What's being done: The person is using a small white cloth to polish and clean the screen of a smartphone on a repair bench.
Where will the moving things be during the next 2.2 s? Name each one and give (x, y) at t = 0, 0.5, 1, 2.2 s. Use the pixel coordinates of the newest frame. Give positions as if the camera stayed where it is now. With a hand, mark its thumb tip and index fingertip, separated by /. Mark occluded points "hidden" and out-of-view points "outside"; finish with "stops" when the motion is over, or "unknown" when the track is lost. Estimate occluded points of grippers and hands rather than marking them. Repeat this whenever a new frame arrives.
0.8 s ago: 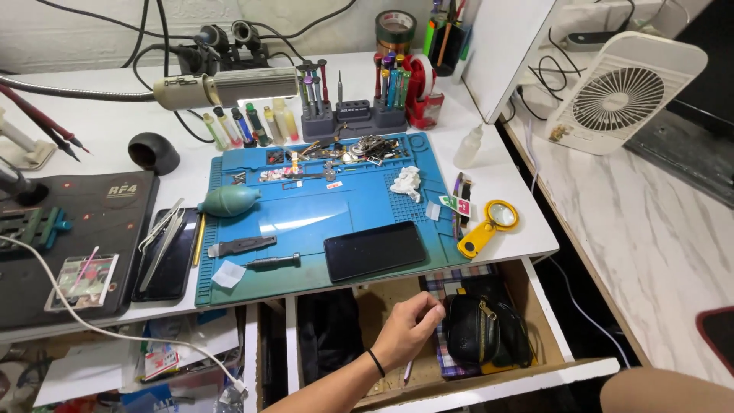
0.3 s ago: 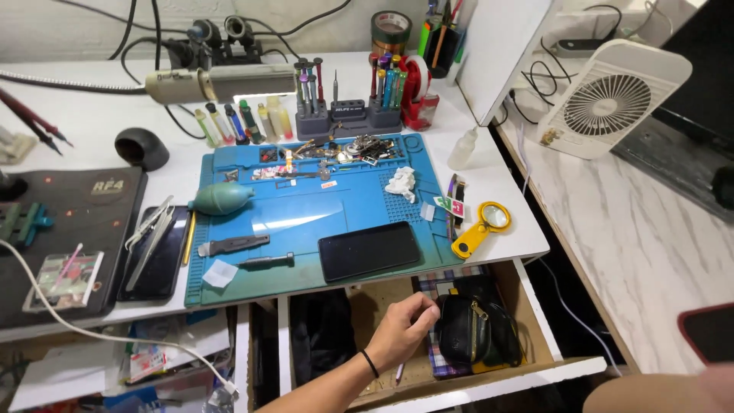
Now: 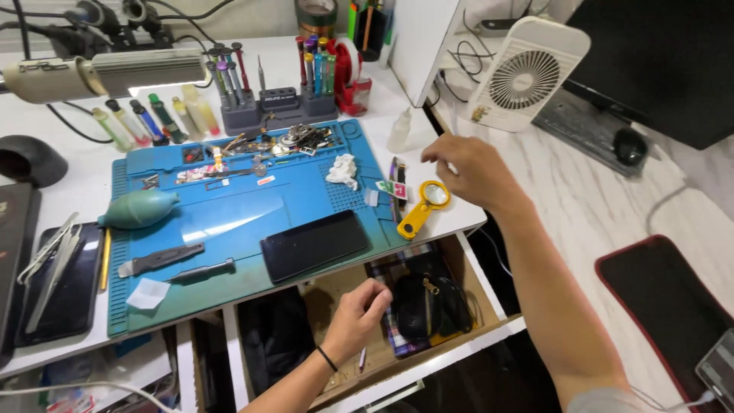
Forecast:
small green and pink sticker sheet: (392, 188) (386, 181) (357, 173) (346, 216)
left hand: (388, 293)/(385, 306) (386, 287)/(384, 301) (385, 291)/(386, 291) (337, 205)/(333, 225)
right hand: (443, 162)/(426, 162) (400, 189)/(392, 182) (360, 179)/(360, 192) (348, 194)/(345, 219)

